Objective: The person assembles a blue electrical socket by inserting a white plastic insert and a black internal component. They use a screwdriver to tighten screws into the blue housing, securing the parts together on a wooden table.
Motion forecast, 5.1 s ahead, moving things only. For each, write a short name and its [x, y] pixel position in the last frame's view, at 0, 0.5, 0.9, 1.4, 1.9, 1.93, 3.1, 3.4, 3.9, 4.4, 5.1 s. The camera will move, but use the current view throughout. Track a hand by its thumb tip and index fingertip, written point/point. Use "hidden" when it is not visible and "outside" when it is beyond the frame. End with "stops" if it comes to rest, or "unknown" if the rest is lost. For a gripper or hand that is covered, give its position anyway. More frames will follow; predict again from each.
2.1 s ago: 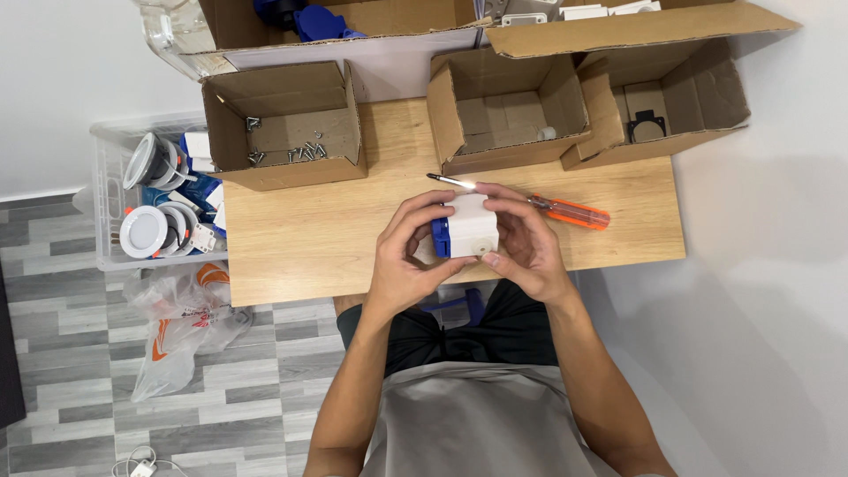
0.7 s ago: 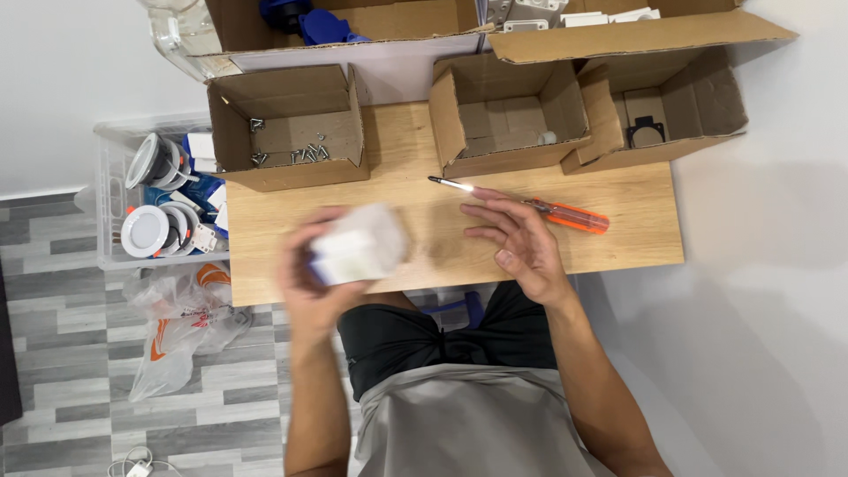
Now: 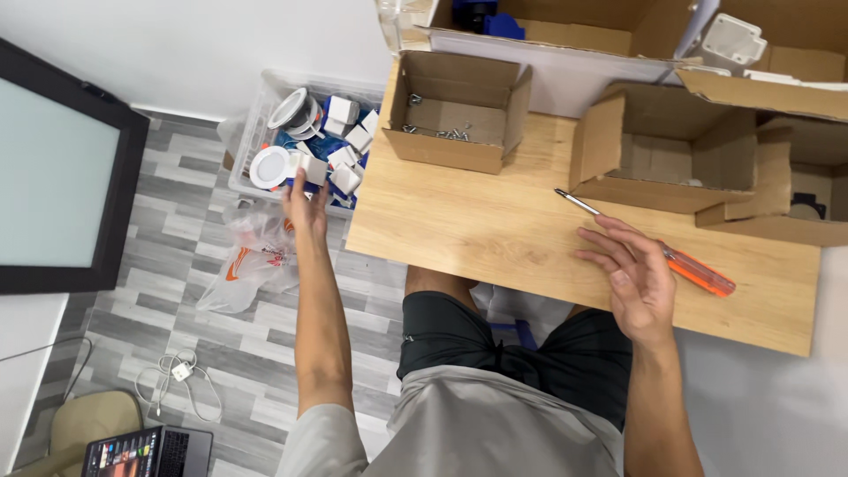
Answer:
assembled white and blue socket: [311, 172] [327, 142] stops
blue socket cover with black core: hidden hidden hidden hidden hidden hidden outside [664, 27] [558, 242] stops
left hand: [299, 165]/[292, 176] [294, 165]/[292, 170] [294, 76]/[295, 71] outside [578, 53]/[547, 1] [576, 48]/[552, 3] [636, 7]/outside [702, 61]/outside [580, 272]/[569, 218] [579, 274]/[568, 225] [581, 274]/[569, 226]
right hand: [616, 276]/[613, 234] [610, 271]/[608, 233] [604, 270]/[603, 235] [602, 270]/[602, 245] [608, 269]/[603, 248] [607, 269]/[602, 248] [613, 265]/[608, 246] [612, 268]/[609, 246] [608, 261]/[606, 238] outside [788, 193]/[787, 188]

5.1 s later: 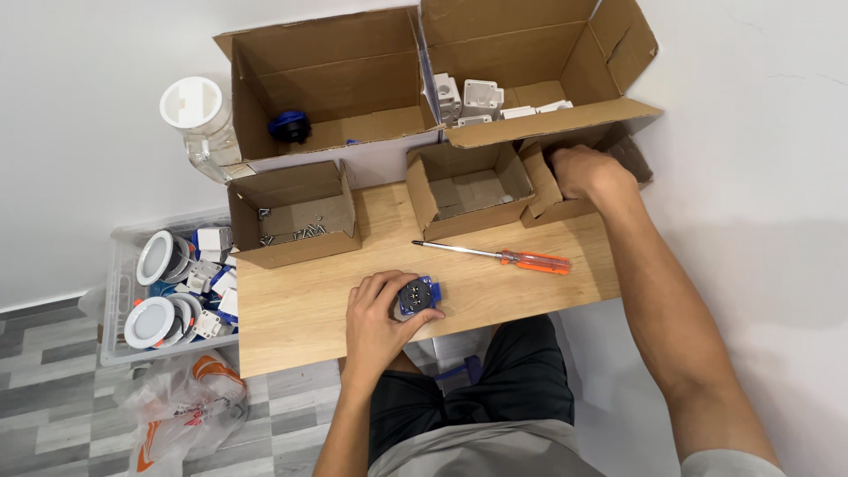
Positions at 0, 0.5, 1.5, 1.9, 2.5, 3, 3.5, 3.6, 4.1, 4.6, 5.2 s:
black gasket: hidden hidden [509, 259] [449, 302] [437, 318] [427, 292] stops
left hand: [444, 313]/[417, 278] [443, 313]/[417, 278] [434, 314]/[436, 271] [440, 320]/[437, 299] [423, 316]/[430, 319] [422, 305]/[427, 301] [423, 306]/[426, 300] [422, 306]/[425, 300] [421, 306]/[424, 300] [421, 306]/[423, 302] [419, 310]/[421, 306]
right hand: [562, 187]/[563, 183] [566, 187]/[562, 184] [533, 260]/[534, 248] [463, 307]/[465, 305] [450, 308]/[447, 314] [449, 295]/[442, 296] [446, 295]/[442, 296] stops

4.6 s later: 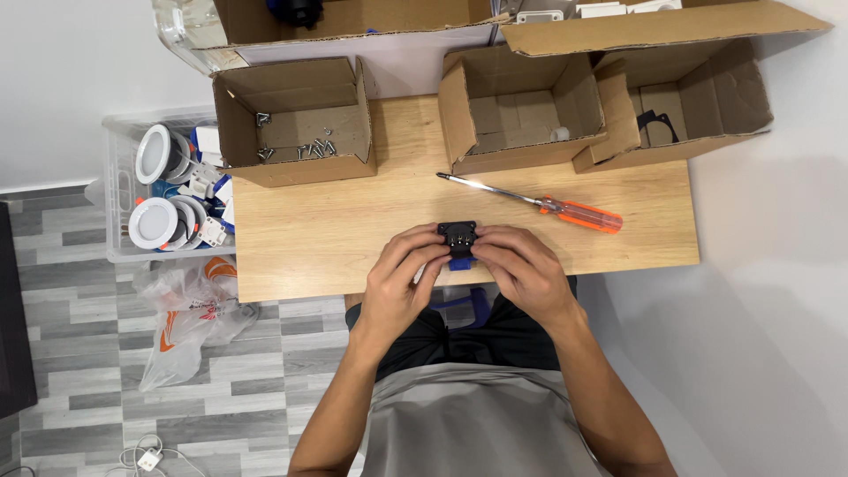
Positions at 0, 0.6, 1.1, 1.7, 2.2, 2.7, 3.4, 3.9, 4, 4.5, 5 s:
blue socket cover with black core: [457, 244] [457, 244] [458, 247] [456, 247] [455, 247] [466, 249] [472, 253] stops
black gasket: [457, 238] [457, 242] [458, 244] [456, 246] [455, 247] [467, 251] [472, 257] stops
left hand: [447, 254]/[450, 250] [444, 257]/[446, 254] [443, 263]/[445, 263] [435, 262]/[441, 267] [449, 268]/[442, 270] [467, 265]/[452, 237] [457, 248]/[465, 233] [459, 243]/[462, 229] [459, 241]/[463, 224] [478, 280]/[479, 224] [479, 282]/[472, 231]
right hand: [477, 249]/[471, 247] [475, 251]/[470, 248] [480, 252]/[471, 256] [483, 254]/[470, 261] [475, 266]/[476, 271] [486, 233]/[476, 222] [489, 237]/[484, 233] [490, 238]/[487, 234] [490, 237]/[487, 234] [491, 234]/[488, 229] [568, 26]/outside

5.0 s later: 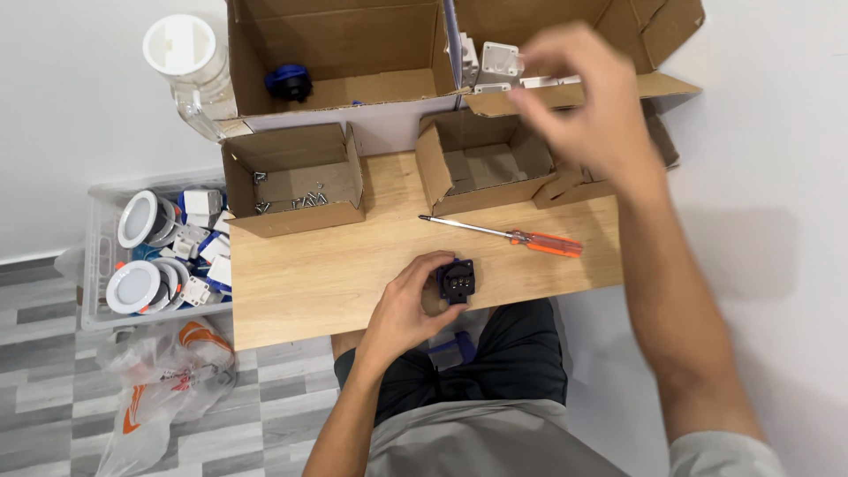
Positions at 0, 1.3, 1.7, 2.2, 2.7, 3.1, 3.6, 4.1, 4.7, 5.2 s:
blue socket cover with black core: [456, 280] [446, 276] [428, 272] [418, 279] [460, 267] stops
black gasket: [457, 281] [449, 276] [431, 272] [424, 276] hidden hidden hidden hidden hidden hidden
white plastic socket housing: [501, 60] [540, 19] [499, 247] [473, 271] [474, 266] [472, 270] stops
left hand: [463, 307]/[453, 261] [456, 300]/[444, 254] [445, 301]/[408, 256] [438, 306]/[403, 264] [485, 284]/[447, 248] [494, 276]/[459, 244] [493, 277]/[460, 246] [491, 277]/[460, 248] stops
right hand: [512, 96]/[520, 72] [536, 46]/[555, 5] [490, 273]/[509, 212] [457, 287]/[474, 243] [457, 284]/[468, 241] [456, 279]/[469, 237] [450, 283]/[471, 236] [451, 283]/[470, 236] [457, 283]/[471, 239] [478, 300]/[476, 233]

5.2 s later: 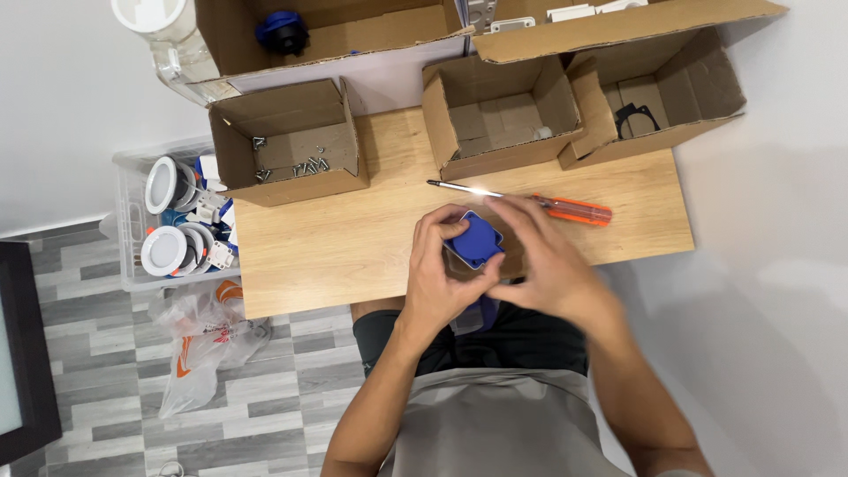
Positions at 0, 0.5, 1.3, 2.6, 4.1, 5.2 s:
small white threaded plug: hidden hidden hidden [538, 218] [512, 248] [502, 248]
left hand: [501, 252]/[465, 225] [491, 260]/[475, 221] [481, 264]/[476, 216] [470, 276]/[467, 225] [503, 256]/[478, 211] [493, 267]/[460, 229]
right hand: [488, 275]/[486, 203] [483, 136]/[486, 132] [499, 132]/[479, 125] [529, 234]/[524, 210] [511, 251]/[511, 237] [505, 229]/[510, 262]

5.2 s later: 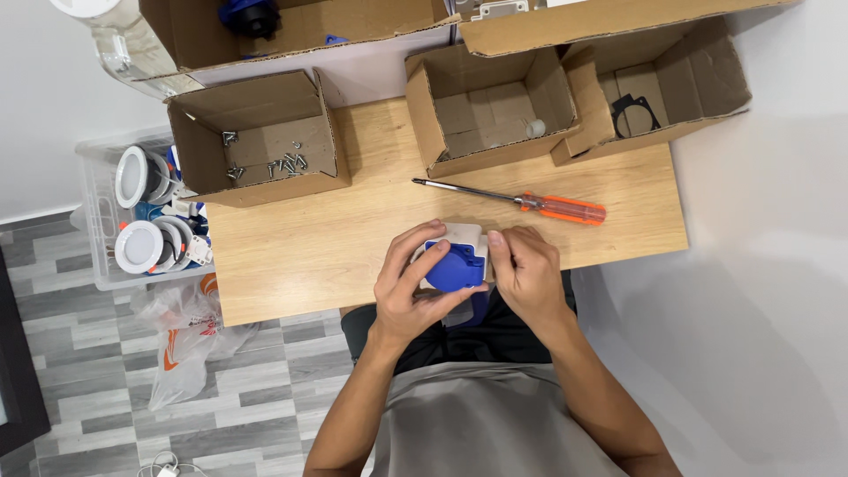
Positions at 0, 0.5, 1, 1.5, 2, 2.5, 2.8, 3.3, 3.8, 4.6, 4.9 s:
white plastic socket housing: [461, 249] [465, 251] [463, 252] [464, 251] [462, 249] [461, 263] stops
orange-handled screwdriver: [522, 201] [522, 201] [522, 201] [522, 201] [522, 201] [521, 204] [525, 208] [567, 219] [293, 136] [266, 137] [314, 123]
small metal screws: [229, 136] [229, 136] [229, 136] [229, 136] [229, 136] [229, 136] [229, 136] [229, 136] [229, 136] [230, 139] [248, 124]
right hand: [494, 233]/[500, 267] [497, 263]/[492, 240] [494, 248]/[491, 252] [512, 234]/[509, 240] [494, 251]/[492, 242] [536, 228]/[553, 196] [547, 227]/[548, 207] [624, 238]/[669, 213] [329, 152]/[327, 117] [285, 147]/[278, 128] [333, 143]/[340, 114]

